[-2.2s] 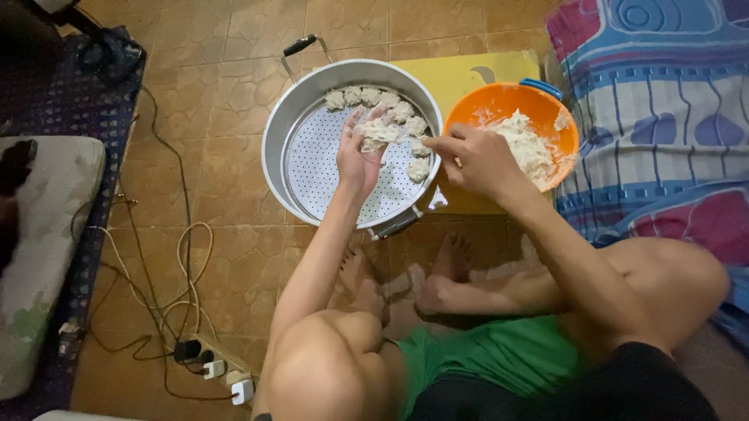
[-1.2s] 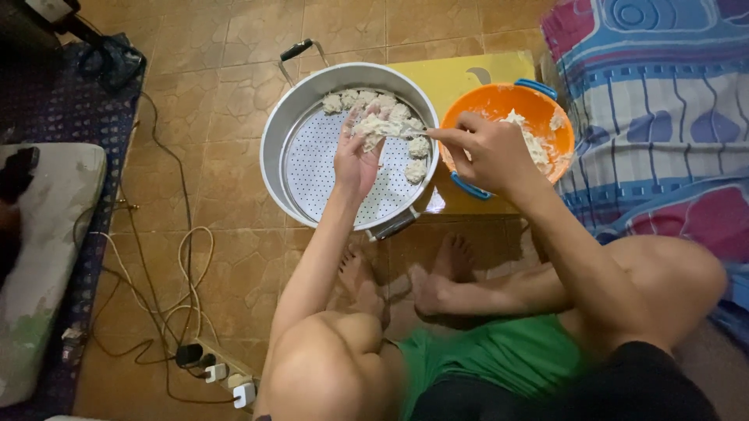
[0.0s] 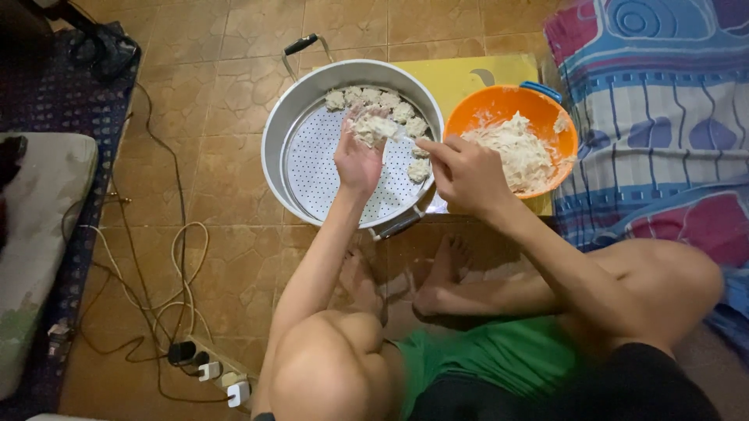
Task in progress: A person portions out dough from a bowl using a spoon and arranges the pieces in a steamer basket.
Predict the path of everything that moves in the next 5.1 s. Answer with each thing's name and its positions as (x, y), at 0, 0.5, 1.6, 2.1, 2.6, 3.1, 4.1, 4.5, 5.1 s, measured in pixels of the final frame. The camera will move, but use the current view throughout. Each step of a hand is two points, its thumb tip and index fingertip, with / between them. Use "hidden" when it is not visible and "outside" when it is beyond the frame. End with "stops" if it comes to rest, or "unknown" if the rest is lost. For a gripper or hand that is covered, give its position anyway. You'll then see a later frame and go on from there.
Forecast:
metal spoon: (408, 139) (403, 139) (408, 133) (405, 134) (401, 146) (411, 126) (419, 128) (433, 118) (473, 114)
left hand: (346, 122)/(357, 102) (344, 123)/(360, 101) (337, 125)/(354, 102) (347, 124)/(370, 103) (352, 120)/(369, 99) (350, 119)/(362, 103) (354, 119)/(375, 106) (354, 118)/(373, 106) (343, 121)/(357, 106)
right hand: (435, 158)/(417, 146) (428, 161)/(408, 146) (434, 155)/(416, 141) (432, 152)/(412, 137) (424, 161)/(403, 148) (437, 144)/(417, 127) (452, 134)/(429, 134) (468, 123)/(445, 120) (511, 120)/(497, 120)

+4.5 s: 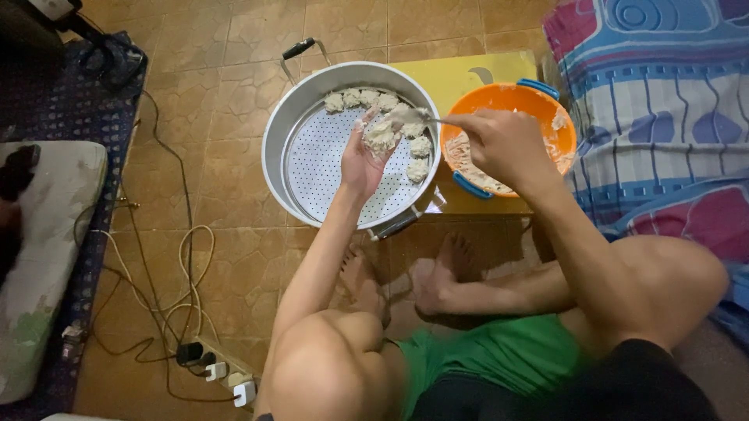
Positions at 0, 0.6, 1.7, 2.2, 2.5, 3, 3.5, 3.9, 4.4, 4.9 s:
metal spoon: (433, 119) (474, 114) (497, 137) (432, 123) (421, 133) (428, 133) (422, 138) (417, 138) (421, 139) (431, 130)
left hand: (356, 121)/(375, 109) (345, 123)/(359, 109) (359, 122)/(375, 114) (366, 128)/(382, 115) (368, 126)/(384, 111) (374, 131)/(377, 111) (371, 136)/(371, 111) (367, 132)/(366, 109) (367, 132)/(365, 109) (373, 136)/(378, 114)
right hand: (468, 123)/(445, 121) (512, 120)/(498, 119) (510, 141)/(504, 146) (460, 128)/(447, 125) (445, 133)/(433, 134) (454, 135)/(447, 137) (445, 141)/(436, 144) (444, 148)/(432, 146) (442, 145)/(434, 148) (457, 132)/(452, 136)

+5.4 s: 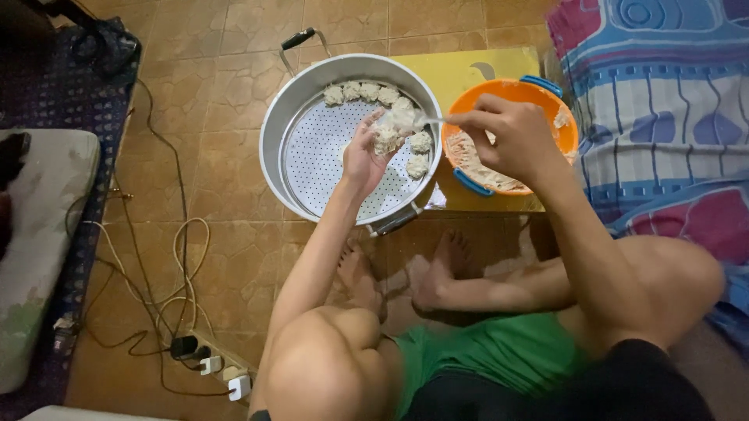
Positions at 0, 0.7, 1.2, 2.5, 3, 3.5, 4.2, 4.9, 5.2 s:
metal spoon: (435, 120) (437, 111) (418, 131) (425, 114) (422, 125) (423, 133) (418, 126) (415, 128) (418, 122)
small lump of white dough: (385, 138) (386, 137) (387, 136) (385, 134) (383, 134) (368, 127) (372, 120) (376, 125) (378, 123)
left hand: (375, 134)/(380, 110) (375, 133)/(379, 110) (374, 131)/(378, 107) (362, 122)/(379, 106) (357, 119)/(381, 104) (341, 118)/(364, 100) (338, 118)/(362, 106) (340, 122)/(359, 102) (342, 119)/(361, 99)
right hand: (459, 126)/(449, 130) (465, 118)/(452, 121) (444, 134)/(433, 137) (456, 125)/(438, 121) (445, 132)/(434, 134) (452, 136)/(444, 137) (448, 132)/(436, 130) (441, 137)/(426, 132) (446, 133)/(428, 127)

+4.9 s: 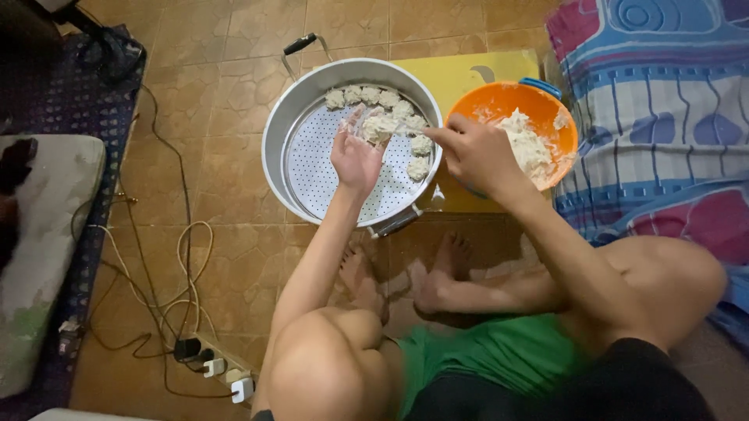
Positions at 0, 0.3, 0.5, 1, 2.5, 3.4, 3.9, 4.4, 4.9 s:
metal spoon: (415, 130) (419, 124) (420, 130) (422, 116) (426, 126) (434, 124) (430, 136) (428, 130) (419, 133)
right hand: (442, 139)/(427, 134) (447, 135)/(429, 129) (449, 134)/(440, 135) (450, 130)/(434, 125) (456, 131)/(442, 132) (460, 127)/(452, 127) (453, 136)/(445, 138) (453, 135)/(446, 135) (445, 138)/(436, 138)

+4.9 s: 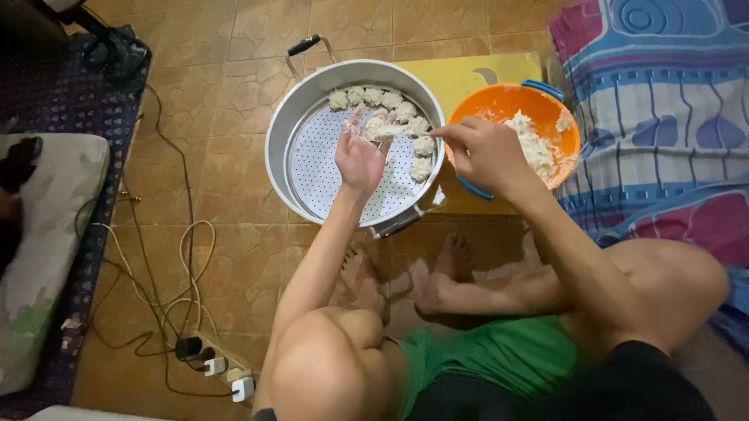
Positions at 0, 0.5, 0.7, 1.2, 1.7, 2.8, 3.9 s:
right hand: (447, 139)/(438, 138) (453, 133)/(441, 132) (455, 133)/(447, 134) (459, 136)/(450, 139) (454, 133)/(443, 134) (447, 136)/(436, 139) (469, 134)/(442, 125)

